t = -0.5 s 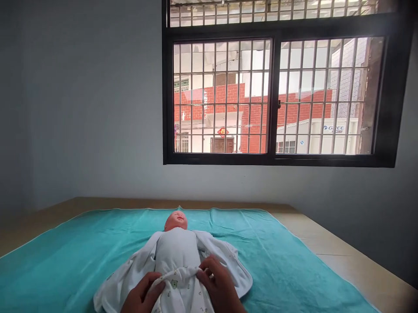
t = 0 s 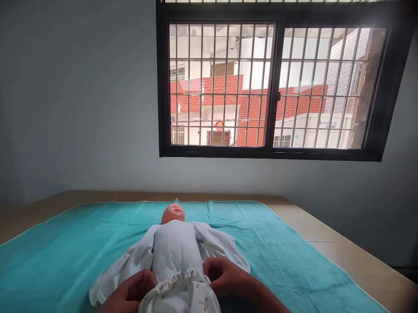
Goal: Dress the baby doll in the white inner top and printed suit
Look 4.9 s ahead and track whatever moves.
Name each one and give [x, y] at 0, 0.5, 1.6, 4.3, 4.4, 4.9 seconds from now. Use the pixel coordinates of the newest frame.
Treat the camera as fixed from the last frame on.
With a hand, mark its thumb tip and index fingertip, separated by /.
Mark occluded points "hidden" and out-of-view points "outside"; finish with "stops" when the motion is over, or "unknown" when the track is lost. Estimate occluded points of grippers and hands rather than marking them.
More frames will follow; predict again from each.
baby doll: [176, 243] [176, 245] [177, 236] [176, 228] stops
white printed baby pants: [180, 296] [185, 299] [184, 281] [184, 260] [184, 261] [184, 257]
left hand: [152, 308]/[150, 294] [161, 292]/[156, 288] [160, 258]/[164, 259] [161, 250]/[159, 251] [161, 249]/[160, 251] [158, 237]/[164, 235]
right hand: [206, 295]/[208, 280] [202, 282]/[211, 276] [205, 265]/[209, 260] [200, 255]/[195, 228] [201, 253]/[195, 228] [207, 238]/[200, 227]

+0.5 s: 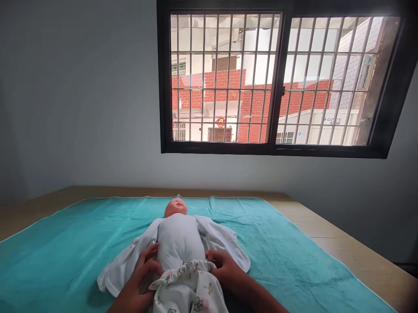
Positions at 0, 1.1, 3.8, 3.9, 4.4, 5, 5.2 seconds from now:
baby doll: [179, 239] [179, 230] [178, 222] stops
white printed baby pants: [188, 290] [187, 273] [187, 253] [186, 255] [186, 251] [186, 251] [186, 255]
left hand: [165, 283]/[160, 280] [163, 252]/[167, 252] [164, 244]/[162, 245] [164, 243]/[163, 245] [160, 231]/[166, 230] [164, 226]/[170, 227] [169, 231]/[169, 234]
right hand: [205, 274]/[213, 268] [207, 258]/[211, 253] [202, 249]/[197, 223] [203, 246]/[197, 223] [209, 232]/[202, 222] [205, 221]/[205, 224] [198, 226]/[200, 230]

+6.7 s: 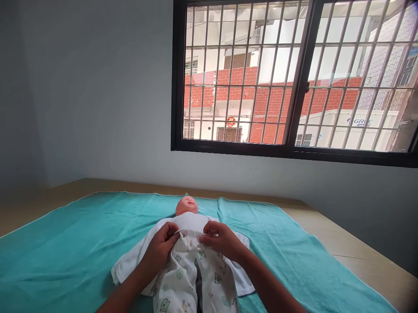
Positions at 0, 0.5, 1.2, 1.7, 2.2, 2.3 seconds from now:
white printed baby pants: [196, 264] [195, 261] [194, 261] [197, 254] stops
left hand: [180, 231]/[179, 235] [175, 229]/[177, 225] [170, 236]/[168, 219] [167, 223]/[168, 223] [174, 235]/[181, 222] [173, 236]/[182, 223]
right hand: [200, 238]/[205, 238] [214, 234]/[210, 231] [211, 229]/[212, 227] [213, 222]/[213, 232] [211, 229]/[212, 224] [211, 228]/[211, 221]

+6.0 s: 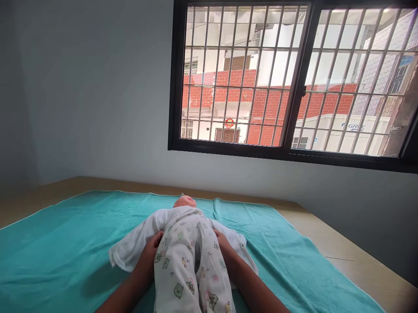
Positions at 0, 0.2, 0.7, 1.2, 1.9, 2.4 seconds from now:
white printed baby pants: [191, 255] [193, 255] [191, 258] [187, 261] [188, 264] [186, 259]

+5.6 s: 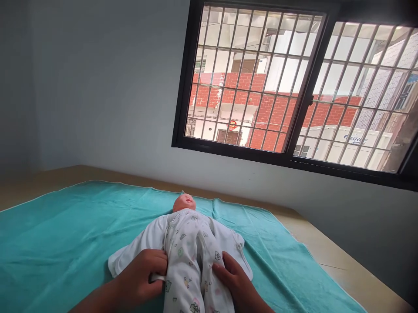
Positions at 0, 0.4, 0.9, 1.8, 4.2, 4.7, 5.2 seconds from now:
baby doll: [187, 222] [188, 232] stops
white printed baby top: [151, 241] [153, 251] [154, 250] [205, 236] [195, 242] stops
white printed baby pants: [194, 256] [191, 262] [201, 271] stops
right hand: [213, 264]/[207, 261] [214, 263]/[215, 280] [235, 247]/[234, 253] [246, 246]/[253, 257] unknown

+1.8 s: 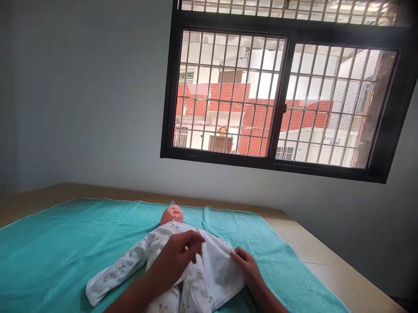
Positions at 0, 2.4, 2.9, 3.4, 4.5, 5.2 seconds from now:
white printed baby top: [189, 245] [179, 252] stops
left hand: [202, 242]/[205, 244] [186, 215]/[196, 220] [184, 210]/[189, 219] [185, 212]/[193, 220] [188, 210]/[191, 220] [189, 217]/[196, 215]

